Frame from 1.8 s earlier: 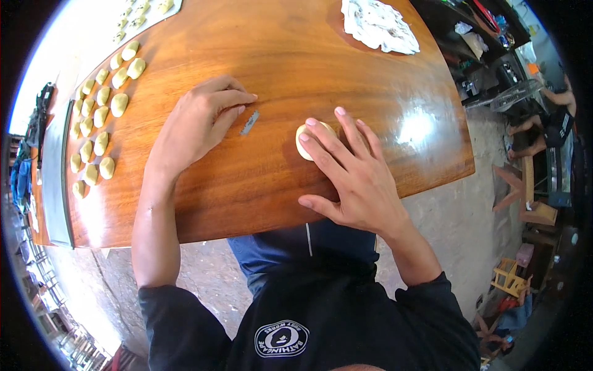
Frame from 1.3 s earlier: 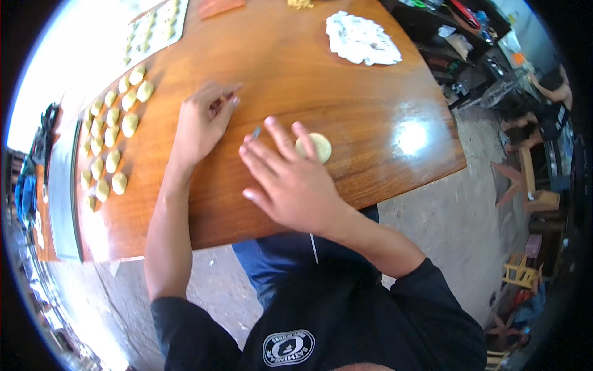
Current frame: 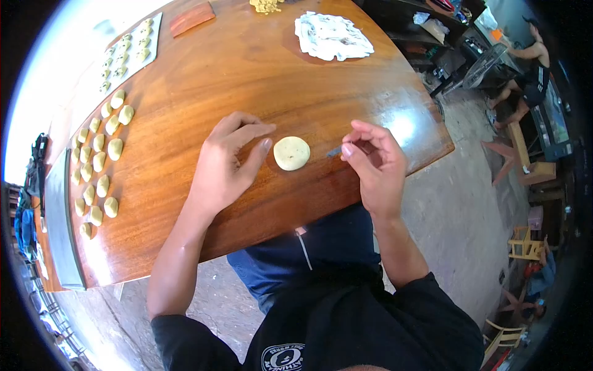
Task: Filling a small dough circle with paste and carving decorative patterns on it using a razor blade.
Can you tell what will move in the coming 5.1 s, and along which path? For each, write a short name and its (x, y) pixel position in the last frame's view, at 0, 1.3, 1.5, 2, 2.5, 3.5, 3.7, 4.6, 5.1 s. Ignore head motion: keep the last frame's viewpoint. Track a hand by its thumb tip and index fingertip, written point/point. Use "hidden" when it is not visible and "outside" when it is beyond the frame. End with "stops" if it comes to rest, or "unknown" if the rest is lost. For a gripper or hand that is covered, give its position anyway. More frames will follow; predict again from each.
small razor blade: (335, 151) (316, 153) (308, 155) (332, 145) (327, 151) (315, 153) (316, 152) (314, 152) (303, 155)
left hand: (266, 152)/(272, 136) (299, 174)/(297, 135) (300, 174)/(296, 135) (303, 166)/(305, 136) (304, 168)/(304, 140) (263, 168)/(284, 146) (274, 161)/(284, 130) (300, 174)/(304, 128) (293, 168)/(299, 137)
right hand: (341, 150)/(348, 124) (327, 161)/(326, 142) (322, 162)/(319, 147) (338, 152)/(335, 139) (335, 158)/(332, 150) (328, 161)/(327, 155) (326, 159)/(326, 153) (325, 156)/(325, 150) (312, 161)/(315, 160)

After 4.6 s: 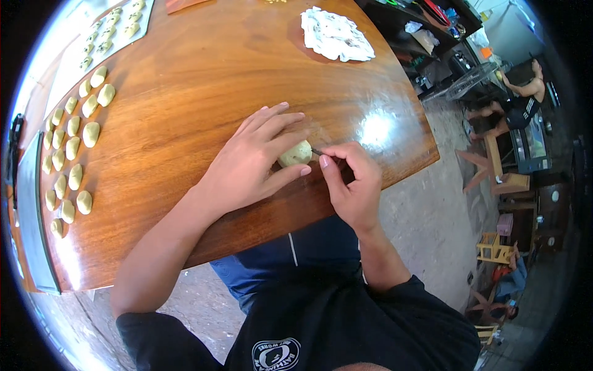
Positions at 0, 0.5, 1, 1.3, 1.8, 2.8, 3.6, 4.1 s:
small razor blade: (318, 152) (307, 154) (306, 154) (308, 159) (305, 154) (315, 147) stops
left hand: (298, 173)/(307, 125) (290, 166)/(300, 134) stops
right hand: (326, 156)/(326, 151) (312, 161)/(316, 159) (307, 162)/(314, 161) (311, 167)/(320, 169) (309, 162)/(317, 163) (324, 150)/(325, 147) (317, 150)/(316, 144) (322, 150)/(322, 144)

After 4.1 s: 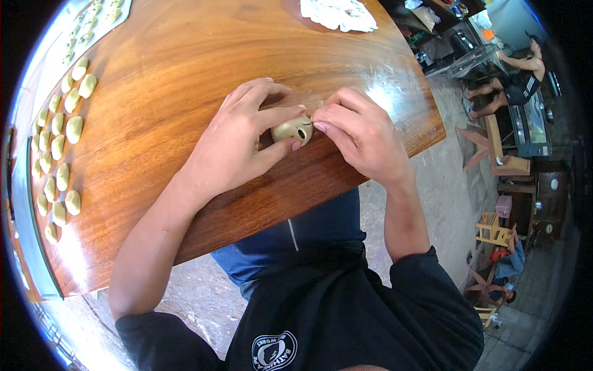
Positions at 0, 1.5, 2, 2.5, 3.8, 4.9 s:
small razor blade: (309, 123) (301, 119) (299, 118) (296, 117) (295, 122) (291, 114)
left hand: (286, 142)/(297, 106) (283, 146)/(287, 108) (283, 146)/(286, 111) (281, 148)/(283, 113) (269, 129)/(277, 95) (276, 117)/(273, 75)
right hand: (322, 125)/(321, 119) (312, 115)/(306, 111) (317, 106)/(307, 102) (311, 113)/(303, 110) (304, 115)/(295, 116) (294, 106)/(284, 107)

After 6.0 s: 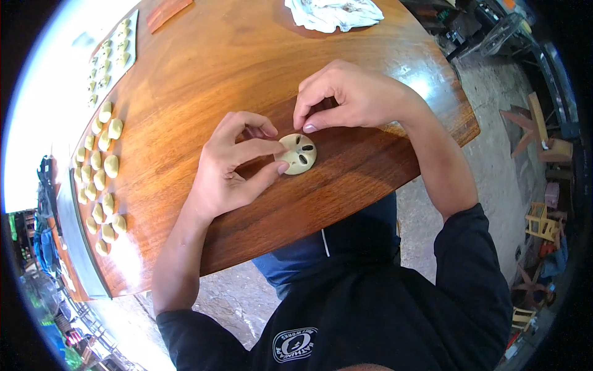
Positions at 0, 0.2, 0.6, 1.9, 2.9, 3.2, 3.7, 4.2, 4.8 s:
small razor blade: (302, 131) (296, 130) (283, 129) (269, 140) (280, 146) stops
left hand: (272, 159)/(278, 147) (274, 139)/(272, 124) (280, 145)/(267, 120) (260, 148)/(260, 142) (262, 149)/(271, 140) (260, 146)/(267, 138) stops
right hand: (309, 130)/(300, 125) (299, 129)/(290, 124) (284, 134)/(269, 116) (281, 84)/(280, 68) (279, 67)/(277, 61) stops

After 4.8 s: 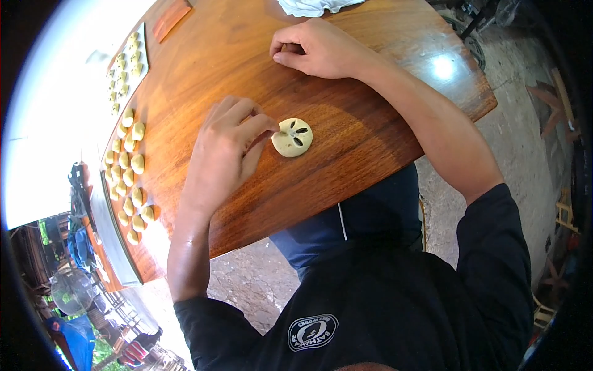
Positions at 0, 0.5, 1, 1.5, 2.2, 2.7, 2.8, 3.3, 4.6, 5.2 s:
left hand: (260, 135)/(267, 126) (255, 139)/(261, 131) (258, 140)/(270, 130) (260, 138)/(265, 130) (260, 137)/(264, 129) (253, 136)/(256, 128) (253, 136)/(257, 128) (253, 137)/(256, 131) (268, 147)/(262, 148) (259, 153)/(249, 152)

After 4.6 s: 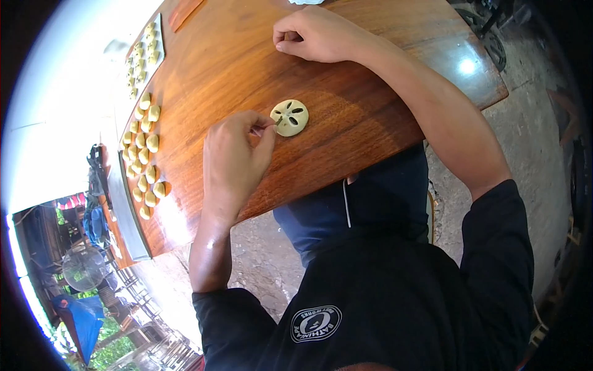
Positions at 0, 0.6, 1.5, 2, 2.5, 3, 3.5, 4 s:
small razor blade: (278, 122) (278, 122) (278, 122) (253, 126) (260, 124) hidden hidden hidden
left hand: (269, 127)/(264, 128) (261, 133)/(253, 132) (271, 123)/(263, 122) (241, 128)/(238, 125) (250, 127)/(250, 121) (273, 126)/(273, 112) (271, 128)/(273, 113) (254, 123)/(259, 109)
right hand: (276, 46)/(282, 43) (278, 44)/(283, 41) (277, 46)/(283, 43) (284, 47)/(287, 43) (287, 58)/(290, 55) stops

